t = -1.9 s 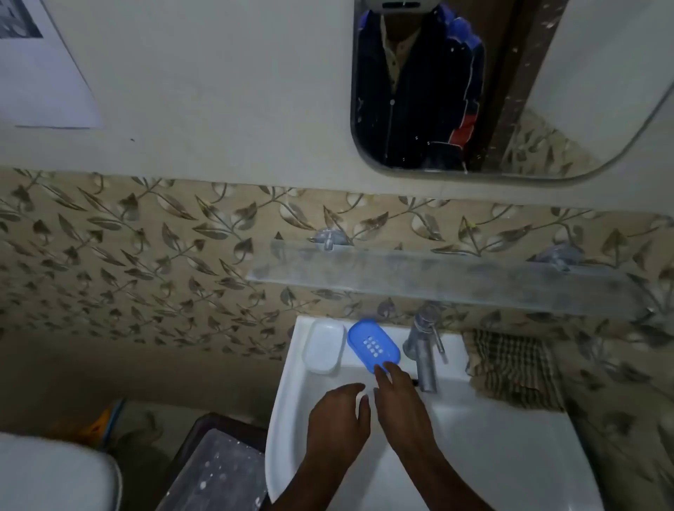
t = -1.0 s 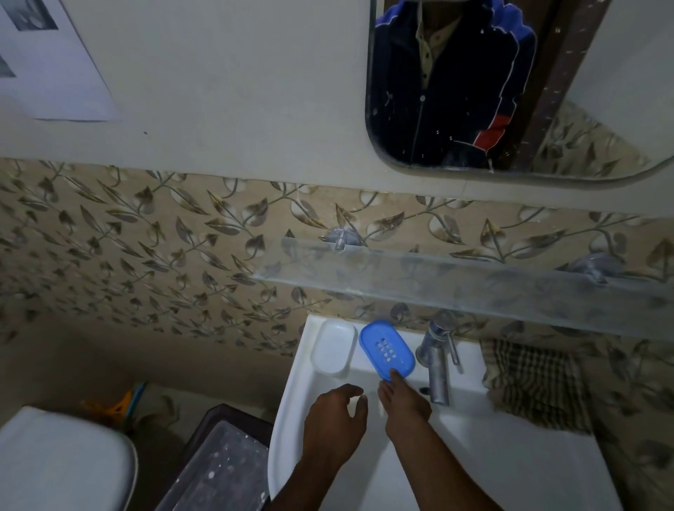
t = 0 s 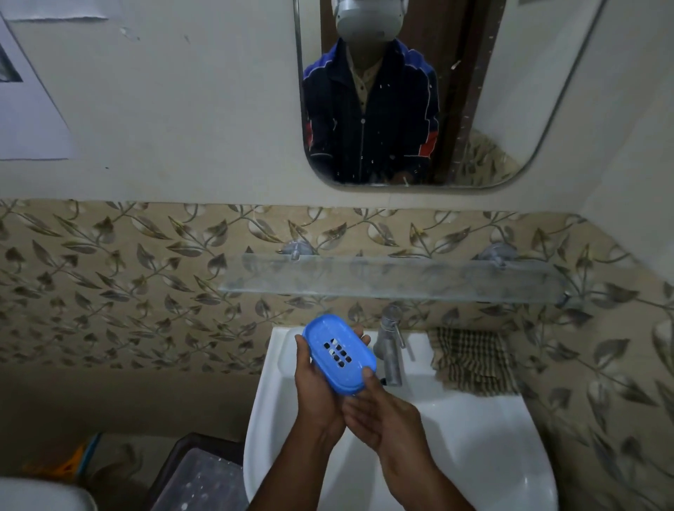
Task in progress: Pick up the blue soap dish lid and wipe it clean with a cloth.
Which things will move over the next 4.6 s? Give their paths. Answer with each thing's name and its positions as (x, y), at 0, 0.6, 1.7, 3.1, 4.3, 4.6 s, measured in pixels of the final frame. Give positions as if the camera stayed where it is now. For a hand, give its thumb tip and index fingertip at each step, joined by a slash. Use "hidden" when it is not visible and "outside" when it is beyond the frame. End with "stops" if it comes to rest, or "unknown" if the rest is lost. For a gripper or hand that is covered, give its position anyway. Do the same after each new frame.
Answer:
blue soap dish lid: (339, 353) (336, 350) (294, 437) (335, 406) (346, 413) (346, 413)
checkered cloth: (473, 360) (470, 353) (308, 414) (351, 407) (362, 398) (367, 413)
left hand: (306, 334)/(353, 333) (305, 329)/(348, 328) (297, 375)/(345, 378) (320, 350)/(373, 345) (332, 357)/(372, 338) (333, 356)/(376, 337)
right hand: (363, 370)/(351, 395) (452, 351)/(458, 376) (299, 440)/(283, 387) (343, 413)/(347, 378) (357, 381)/(358, 349) (352, 395)/(353, 363)

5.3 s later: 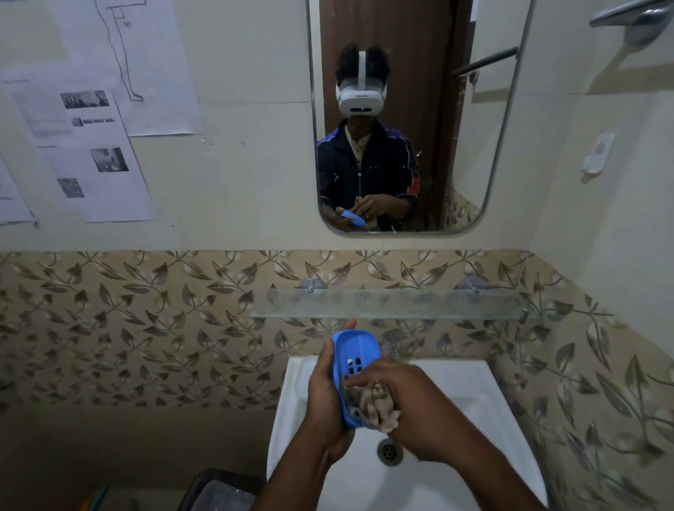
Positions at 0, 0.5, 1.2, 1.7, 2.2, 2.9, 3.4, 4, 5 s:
blue soap dish lid: (356, 373) (362, 376) (355, 367) (362, 365) (360, 366) (347, 364) (365, 388) (352, 400) (364, 384)
checkered cloth: (373, 404) (377, 359) (379, 364) (384, 404) (380, 406) (384, 392) (386, 351) (360, 393) (393, 350)
left hand: (333, 337)/(362, 326) (342, 339)/(373, 333) (337, 338)/(357, 322) (345, 329)/(363, 315) (345, 331)/(367, 320) (335, 332)/(354, 318) (365, 347)/(382, 379) (331, 382)/(313, 362) (365, 356)/(368, 352)
right hand: (356, 403)/(340, 391) (368, 348)/(362, 335) (368, 361)/(374, 369) (378, 402)/(368, 395) (372, 398)/(366, 383) (366, 364)/(363, 354) (375, 345)/(366, 315) (355, 380)/(331, 353) (374, 347)/(362, 321)

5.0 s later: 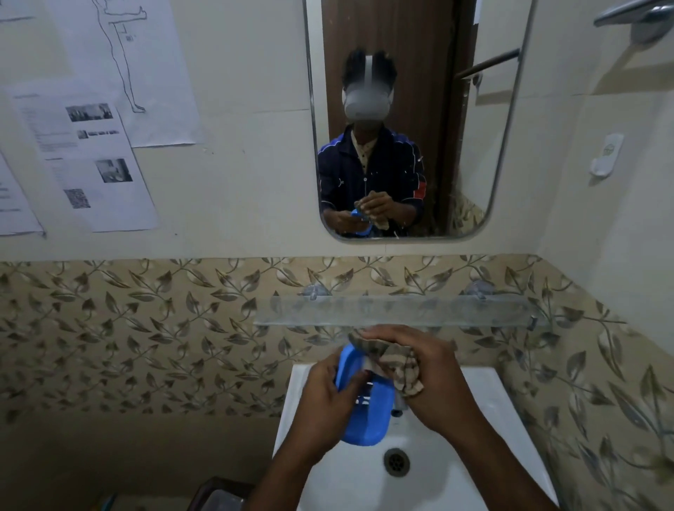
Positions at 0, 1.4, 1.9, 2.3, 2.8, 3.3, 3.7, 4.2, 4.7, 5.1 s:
blue soap dish lid: (365, 396) (349, 375) (355, 373) (348, 367) (348, 355) (352, 340) (367, 342) (332, 346) (329, 345) (342, 349)
checkered cloth: (393, 362) (372, 353) (396, 356) (398, 359) (389, 344) (389, 349) (403, 334) (379, 373) (370, 382) (358, 400)
left hand: (366, 367)/(369, 363) (345, 343)/(337, 325) (346, 355)/(322, 343) (359, 346)/(356, 335) (349, 333)/(340, 323) (348, 326)/(339, 322) (367, 330)/(345, 321) (310, 313)/(309, 317) (300, 325)/(311, 332) (327, 326)/(369, 344)
right hand: (374, 359)/(362, 332) (354, 358)/(358, 318) (376, 359)/(368, 337) (378, 342)/(381, 322) (370, 337)/(381, 302) (361, 344)/(385, 306) (379, 332)/(386, 298) (360, 361)/(377, 329) (347, 381)/(371, 338) (348, 397)/(334, 374)

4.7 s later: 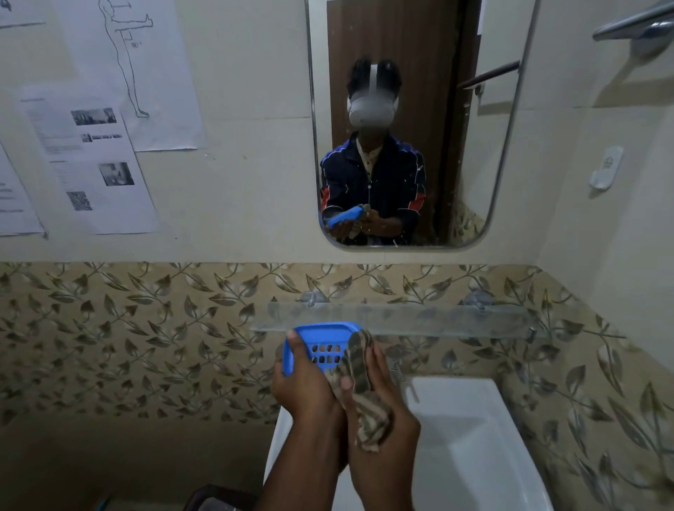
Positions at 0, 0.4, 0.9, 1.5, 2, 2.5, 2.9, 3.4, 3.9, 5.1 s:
blue soap dish lid: (324, 353) (337, 357) (347, 374) (347, 379) (349, 366) stops
checkered cloth: (363, 392) (351, 410) (367, 391) (375, 368) (369, 385) (364, 379) (378, 384) (383, 354) (380, 356) (381, 369)
left hand: (296, 332)/(307, 339) (323, 334)/(365, 353) (347, 337)/(373, 348) (346, 347)/(373, 342) (346, 343)/(377, 350) (342, 338)/(376, 348) (331, 336)/(369, 344) (336, 335)/(372, 335) stops
right hand: (341, 390)/(366, 347) (341, 407)/(328, 383) (356, 389)/(345, 350) (356, 362)/(352, 357) (349, 377)/(343, 344) (344, 384)/(339, 334) (361, 387)/(354, 354) (359, 352)/(369, 352) (355, 352)/(352, 331) (367, 370)/(371, 372)

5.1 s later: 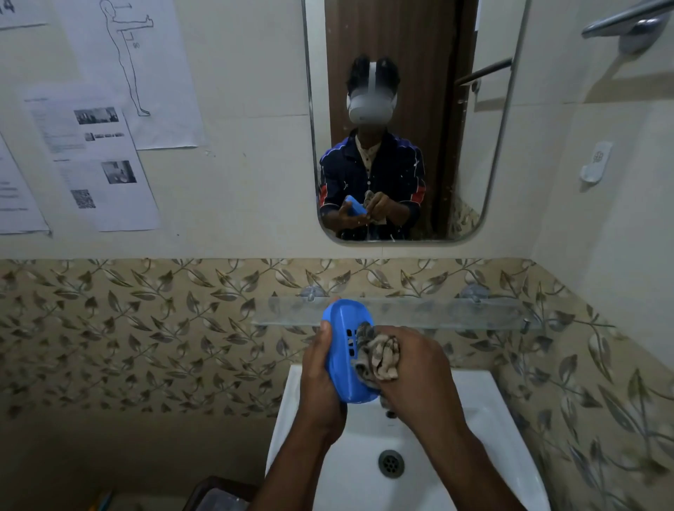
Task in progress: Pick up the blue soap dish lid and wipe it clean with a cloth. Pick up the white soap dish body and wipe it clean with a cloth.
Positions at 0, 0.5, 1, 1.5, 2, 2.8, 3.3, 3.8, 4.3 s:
blue soap dish lid: (350, 351) (354, 356) (355, 360) (353, 354) (346, 349) (332, 376) (339, 399) (363, 398) (351, 382)
checkered cloth: (377, 356) (380, 409) (392, 409) (374, 397) (376, 385) (387, 432) (367, 451) (365, 447) (351, 426)
left hand: (330, 326)/(366, 327) (342, 324)/(374, 337) (347, 324)/(375, 336) (343, 321)/(372, 337) (330, 318)/(360, 325) (319, 344)/(312, 339) (309, 372)/(317, 373) (317, 427)/(318, 426) (319, 439)/(321, 443)
right hand: (364, 358)/(367, 359) (352, 403)/(334, 385) (368, 408)/(350, 395) (353, 402)/(333, 379) (364, 388)/(351, 362) (355, 411)/(383, 420) (348, 420)/(355, 413) (361, 415)/(367, 430) (349, 400)/(359, 407)

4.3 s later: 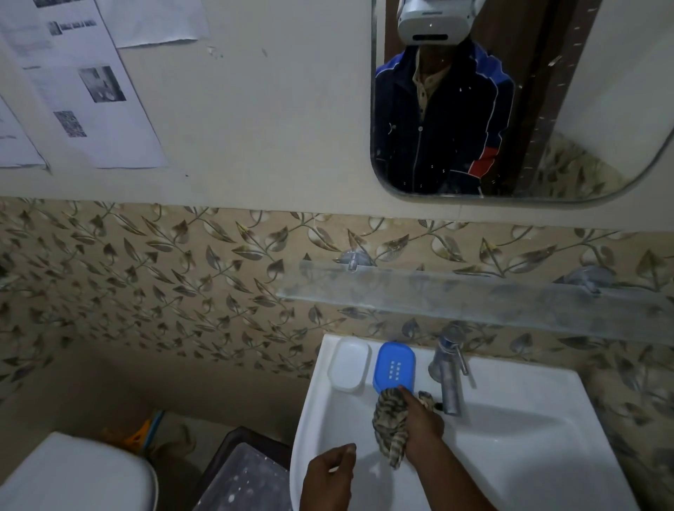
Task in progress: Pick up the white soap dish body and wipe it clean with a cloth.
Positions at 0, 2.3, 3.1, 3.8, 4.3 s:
checkered cloth: (393, 424) (523, 406) (514, 391) stops
left hand: (354, 443)/(357, 446) (406, 461)/(407, 465) (432, 459)/(434, 468) (346, 412)/(352, 406) (333, 377)/(327, 379)
right hand: (392, 390)/(404, 400) (536, 393)/(526, 392) (522, 375)/(545, 370) (369, 402)/(365, 405) (355, 382)/(354, 392)

